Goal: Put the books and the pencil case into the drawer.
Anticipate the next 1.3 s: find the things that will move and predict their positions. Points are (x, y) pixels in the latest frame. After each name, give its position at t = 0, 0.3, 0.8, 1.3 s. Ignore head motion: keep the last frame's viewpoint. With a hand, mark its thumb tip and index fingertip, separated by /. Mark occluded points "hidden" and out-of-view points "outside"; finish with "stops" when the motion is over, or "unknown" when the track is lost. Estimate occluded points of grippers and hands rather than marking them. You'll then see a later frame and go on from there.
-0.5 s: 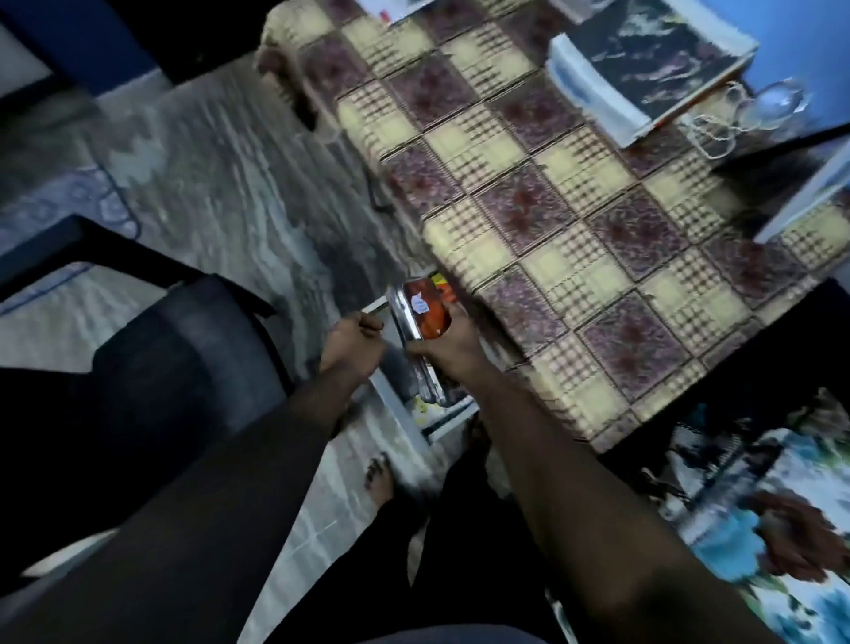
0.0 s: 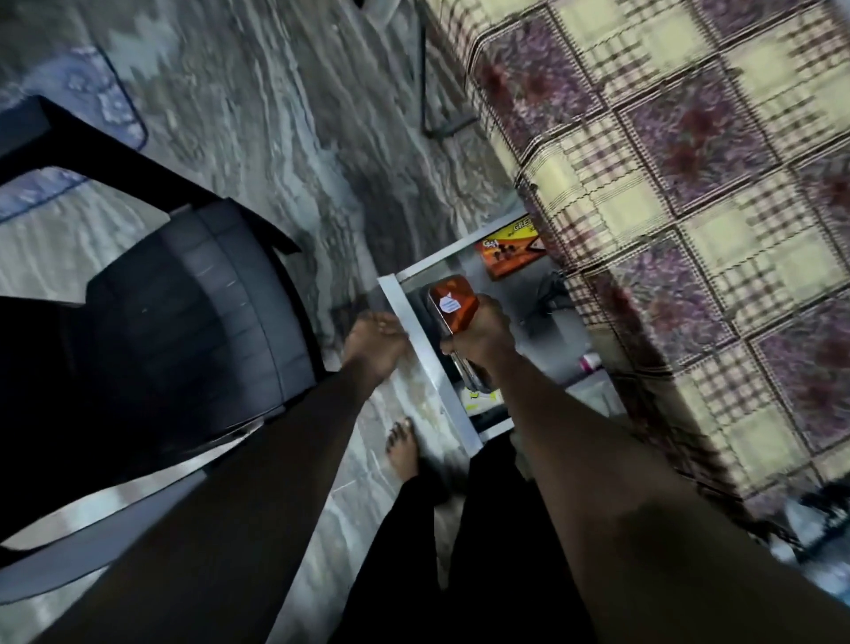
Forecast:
orange metal pencil case: (464, 332) (446, 318) (447, 314) (455, 322)
left hand: (404, 336)/(397, 326) (425, 347)/(417, 340) (430, 362)/(425, 351) (418, 340)/(435, 350)
right hand: (434, 351)/(466, 307) (432, 332)/(464, 297) (426, 317)/(464, 294) (448, 421)/(435, 411)

